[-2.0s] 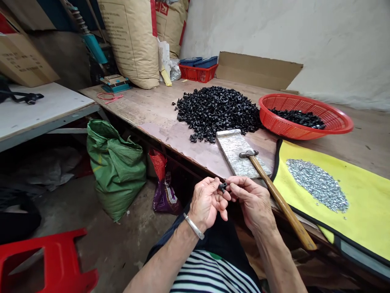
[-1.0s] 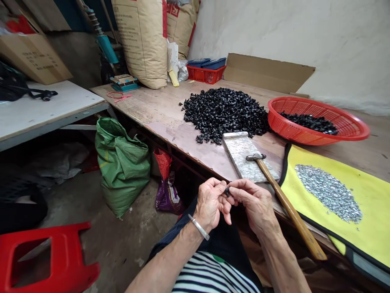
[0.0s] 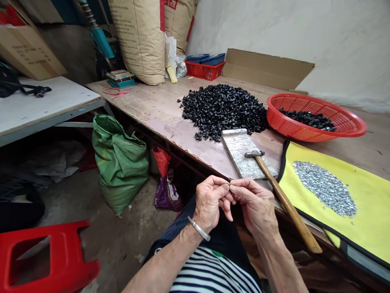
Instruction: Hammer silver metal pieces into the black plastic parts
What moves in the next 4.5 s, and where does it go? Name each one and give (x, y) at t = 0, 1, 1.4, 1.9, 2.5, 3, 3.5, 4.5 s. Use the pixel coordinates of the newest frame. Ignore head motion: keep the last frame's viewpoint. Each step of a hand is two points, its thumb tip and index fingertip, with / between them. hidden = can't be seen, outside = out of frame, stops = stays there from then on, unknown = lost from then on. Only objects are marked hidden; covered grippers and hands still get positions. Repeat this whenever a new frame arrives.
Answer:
wooden-handled hammer: (279, 191) (279, 191) (279, 191) (279, 191) (279, 191) (279, 191) (279, 191) (279, 180)
small black plastic part: (230, 188) (230, 188) (229, 189) (230, 188) (228, 188) (228, 191) (227, 186) (236, 160)
left hand: (231, 183)/(229, 186) (234, 190)/(233, 185) (232, 189)/(228, 190) (228, 186)/(225, 187) (227, 186)/(223, 187) (231, 189)/(225, 190) (227, 185)/(222, 185) (240, 159)/(233, 159)
right hand: (231, 186)/(233, 186) (235, 188)/(238, 188) (231, 188)/(235, 189) (236, 186)/(233, 185) (233, 184)/(231, 185) (230, 187)/(231, 188) (250, 182)/(247, 185) (271, 188)/(272, 190)

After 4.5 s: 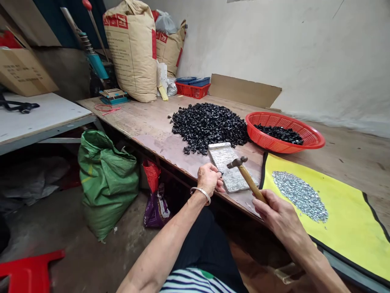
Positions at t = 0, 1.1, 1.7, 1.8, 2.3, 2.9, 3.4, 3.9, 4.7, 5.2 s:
wooden-handled hammer: (256, 191) (242, 192) (252, 188) (242, 195) (252, 190) (246, 190) (253, 201) stops
small black plastic part: (221, 173) (220, 177) (220, 175) (220, 176) (219, 175) (210, 203) (210, 209) (216, 216) hidden hidden
left hand: (224, 172)/(218, 172) (223, 173)/(218, 173) (221, 175)/(218, 173) (221, 175)/(218, 173) (221, 175)/(217, 173) (210, 205)/(205, 207) (209, 212)/(209, 218) (215, 217)/(212, 219) (207, 228)/(207, 226) (205, 231)/(208, 227)
right hand: (251, 199)/(253, 201) (252, 196)/(248, 187) (253, 196)/(252, 183) (252, 198)/(248, 188) (249, 194)/(246, 187) (240, 200)/(238, 197) (209, 218)/(209, 210) (219, 221)/(222, 223) (321, 106)/(321, 114) (232, 215)/(229, 219)

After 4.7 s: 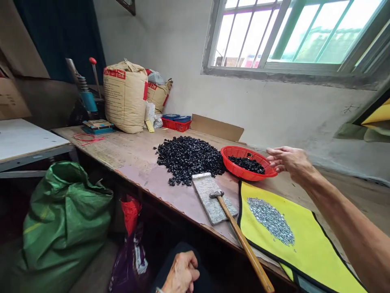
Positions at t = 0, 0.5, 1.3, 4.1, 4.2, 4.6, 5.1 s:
small black plastic part: hidden hidden hidden (176, 261) (176, 262) (180, 259) (189, 244)
left hand: (196, 275)/(196, 272) (194, 280)/(197, 272) (194, 277)/(194, 270) (175, 259)/(171, 262) (175, 258)/(171, 262) (179, 257)/(175, 260) (189, 242)/(185, 241)
right hand: (266, 150)/(268, 155) (219, 249)/(217, 254) (183, 185)/(181, 183) unknown

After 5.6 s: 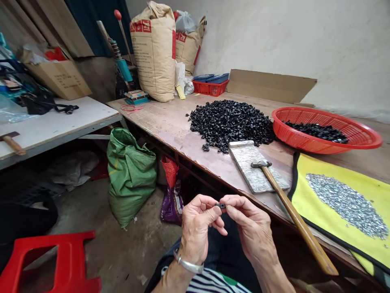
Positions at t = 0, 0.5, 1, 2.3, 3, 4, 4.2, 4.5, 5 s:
wooden-handled hammer: (289, 206) (289, 206) (289, 206) (289, 206) (289, 206) (284, 188) (288, 191) (291, 191) (285, 189)
small black plastic part: (221, 207) (217, 208) (218, 213) (222, 217) (236, 208) (246, 168) (246, 167) (246, 171) (246, 168)
small silver metal piece: (222, 206) (217, 207) (218, 212) (223, 217) hidden hidden hidden hidden hidden
left hand: (222, 206)/(217, 205) (219, 208)/(216, 208) (220, 213)/(217, 215) (227, 220)/(225, 222) (238, 210)/(235, 211) (248, 168)/(244, 167) stops
right hand: (228, 205)/(228, 203) (221, 207)/(222, 206) (220, 212)/(221, 215) (225, 219)/(231, 223) (237, 208)/(239, 216) (277, 184)/(279, 196) (281, 191)/(280, 196) (289, 195)/(284, 193) (286, 201)/(279, 188)

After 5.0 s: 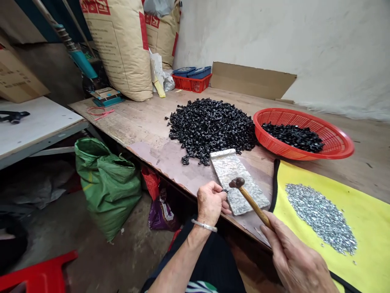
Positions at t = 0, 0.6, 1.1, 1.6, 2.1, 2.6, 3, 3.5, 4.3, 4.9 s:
wooden-handled hammer: (264, 218) (287, 219) (253, 220) (274, 220) (250, 222) (264, 218) (255, 215) (259, 221) (257, 218) (264, 224)
small black plastic part: (225, 190) (224, 191) (223, 192) (224, 191) (223, 192) (223, 191) (216, 208) (225, 221) (220, 200) (225, 194)
left hand: (227, 194)/(224, 193) (228, 194)/(224, 193) (227, 194)/(224, 193) (228, 194)/(223, 193) (226, 196)/(223, 193) (225, 194)/(223, 192) (216, 208)/(211, 208) (223, 222)/(219, 222) (225, 202)/(217, 200) (229, 197)/(223, 195)
right hand: (265, 234)/(259, 215) (282, 234)/(282, 209) (259, 233)/(256, 213) (267, 230)/(271, 208) (261, 236)/(255, 212) (257, 221)/(258, 210) (256, 214)/(254, 216) (232, 228)/(226, 221) (252, 214)/(256, 212) (256, 228)/(258, 231)

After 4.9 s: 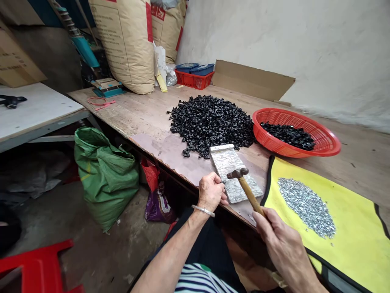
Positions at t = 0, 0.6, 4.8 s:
left hand: (226, 186)/(222, 184) (225, 186)/(221, 183) (194, 240)/(190, 243)

